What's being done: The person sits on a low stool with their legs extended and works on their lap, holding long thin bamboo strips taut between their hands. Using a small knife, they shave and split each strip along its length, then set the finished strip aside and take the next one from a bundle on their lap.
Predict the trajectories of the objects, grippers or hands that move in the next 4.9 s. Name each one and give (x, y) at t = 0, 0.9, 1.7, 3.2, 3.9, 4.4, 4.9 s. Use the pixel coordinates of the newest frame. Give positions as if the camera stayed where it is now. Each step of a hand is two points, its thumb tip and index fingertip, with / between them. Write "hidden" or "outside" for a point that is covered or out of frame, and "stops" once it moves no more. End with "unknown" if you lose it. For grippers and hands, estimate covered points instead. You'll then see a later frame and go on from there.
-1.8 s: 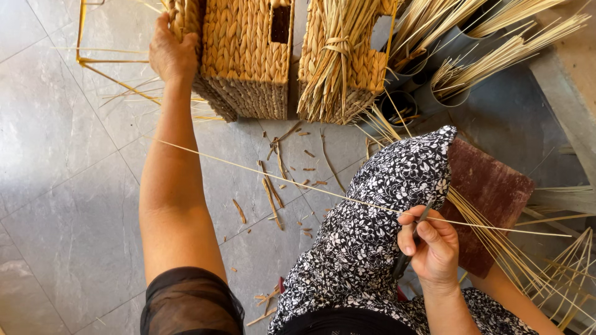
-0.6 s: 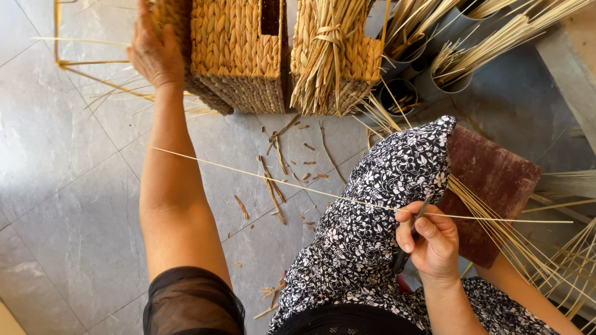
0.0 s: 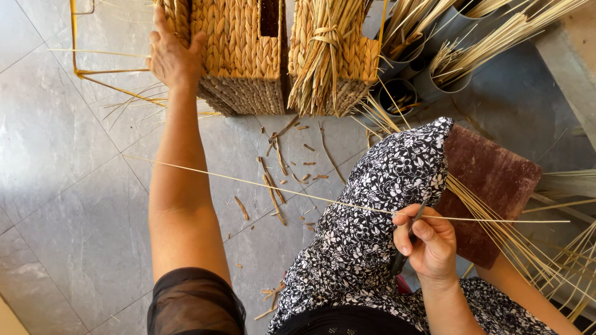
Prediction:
thin bamboo strip: (349, 205) (339, 209) (384, 206) (369, 248) (419, 274) (383, 255) (396, 251)
small black-handled knife: (408, 240) (403, 239) (421, 243) outside (470, 315) (529, 326) outside
partly woven basket on yellow wire frame: (147, 51) (148, 41) stops
left hand: (208, 26)/outside (209, 34)/outside (219, 40)/(204, 15) (368, 268)/(364, 270) (436, 286)/(433, 291) (390, 273)/(386, 280) (393, 255)/(393, 263)
right hand: (425, 225)/(407, 214) (416, 226)/(399, 218) (436, 225)/(424, 212) (594, 331)/outside (486, 293)/(485, 270) (558, 314)/(565, 305) (566, 325)/(571, 308)

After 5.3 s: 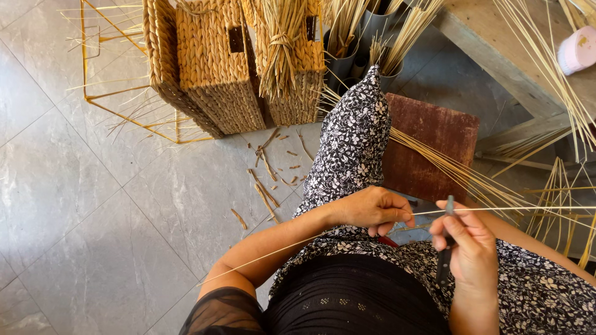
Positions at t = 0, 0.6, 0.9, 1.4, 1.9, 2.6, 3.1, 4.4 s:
thin bamboo strip: (405, 215) (373, 215) (366, 198) (399, 217) (416, 218) (355, 151) (373, 104) (472, 221)
small black-handled knife: (446, 240) (515, 254) (547, 274) (435, 245) (440, 237) (481, 247) (486, 248) (540, 291)
left hand: (409, 216)/(411, 226) (373, 217)/(375, 228) (359, 200)/(362, 212) (404, 218)/(405, 230) (406, 219)/(423, 202) (368, 153)/(383, 158) (377, 86)/(398, 81) (533, 247)/(542, 236)
right hand: (451, 218)/(443, 203) (537, 237)/(537, 229) (575, 252)/(579, 242) (434, 223)/(425, 205) (452, 217)/(446, 200) (506, 225)/(508, 212) (507, 225)/(505, 205) outside/(590, 265)

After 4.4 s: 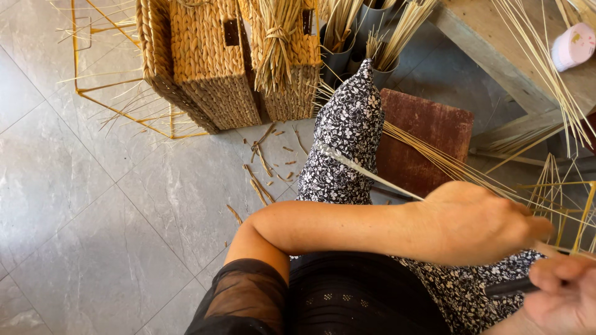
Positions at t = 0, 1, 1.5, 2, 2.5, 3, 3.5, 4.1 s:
thin bamboo strip: (466, 216) (421, 213) (381, 164) (476, 203) (454, 212) (413, 212) (431, 202) (427, 209)
small black-handled knife: (531, 284) (477, 252) (545, 292) (404, 228) (456, 241) (547, 298) (443, 247) (459, 244)
left hand: (525, 240)/(533, 229) (335, 193)/(334, 193) (299, 167)/(302, 168) (381, 207)/(379, 210) (352, 195)/(350, 199) (345, 188)/(345, 189) (406, 205)/(406, 202) (393, 207)/(392, 204)
right hand: (588, 271)/(579, 258) (492, 233)/(482, 221) (582, 276)/(587, 260) (402, 214)/(395, 198) (466, 225)/(461, 207) (584, 282)/(590, 271) (444, 231)/(441, 205) (473, 227)/(468, 212)

